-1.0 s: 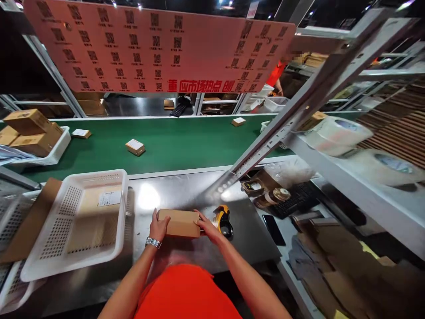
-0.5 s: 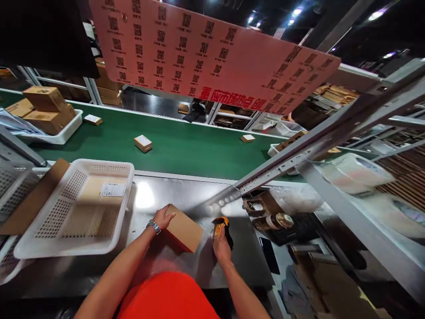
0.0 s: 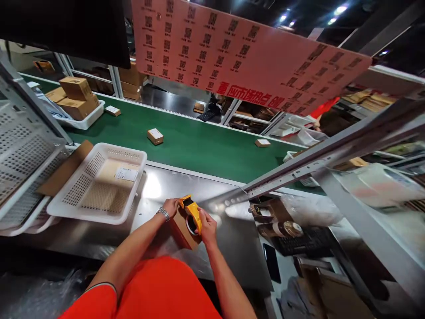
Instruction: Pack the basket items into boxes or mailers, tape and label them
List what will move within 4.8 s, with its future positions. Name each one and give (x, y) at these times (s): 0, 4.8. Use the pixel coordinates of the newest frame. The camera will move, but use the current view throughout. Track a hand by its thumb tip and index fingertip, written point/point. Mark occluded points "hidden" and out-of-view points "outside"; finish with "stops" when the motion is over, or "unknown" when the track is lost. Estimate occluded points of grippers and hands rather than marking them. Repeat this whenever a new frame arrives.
small brown cardboard box: (183, 230) (200, 213)
yellow and black tape dispenser: (191, 215) (233, 244)
white shipping label: (126, 175) (191, 219)
left hand: (179, 201)/(183, 204) (189, 228)/(185, 208)
right hand: (202, 211)/(197, 209) (208, 229)/(202, 236)

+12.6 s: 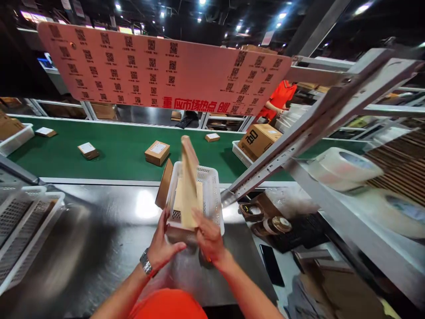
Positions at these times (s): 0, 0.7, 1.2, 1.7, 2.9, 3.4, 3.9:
tan padded mailer: (189, 183) (118, 277) (136, 242) (137, 238) hidden (147, 246) (148, 253)
flat beige notebook: (182, 197) (188, 198) (199, 198) (194, 264) (155, 280) hidden hidden
left hand: (178, 238)/(165, 215) (102, 268)/(99, 253) (151, 267)/(146, 247) (149, 258)/(146, 240) unknown
right hand: (197, 232)/(191, 216) (190, 199)/(194, 183) (206, 194)/(209, 191) (212, 263)/(211, 259) (154, 285)/(159, 276) (147, 284)/(148, 282) (181, 267)/(182, 266)

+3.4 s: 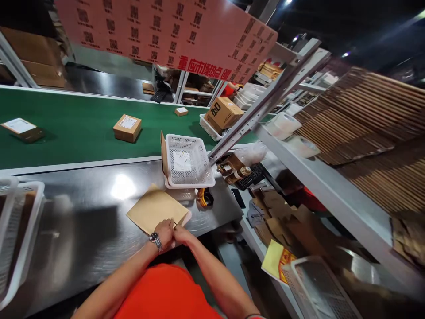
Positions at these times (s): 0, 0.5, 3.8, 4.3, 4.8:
left hand: (172, 234)/(173, 221) (166, 237)/(174, 226) (166, 245)/(176, 224) (172, 250)/(177, 227) (168, 239)/(174, 227)
right hand: (168, 235)/(168, 234) (189, 217)/(189, 216) unknown

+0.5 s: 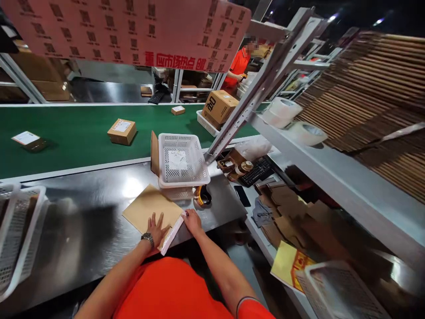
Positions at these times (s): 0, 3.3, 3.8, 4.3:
left hand: (161, 236)/(170, 225) (160, 244)/(171, 223) (165, 249)/(172, 226) (162, 238)/(169, 226)

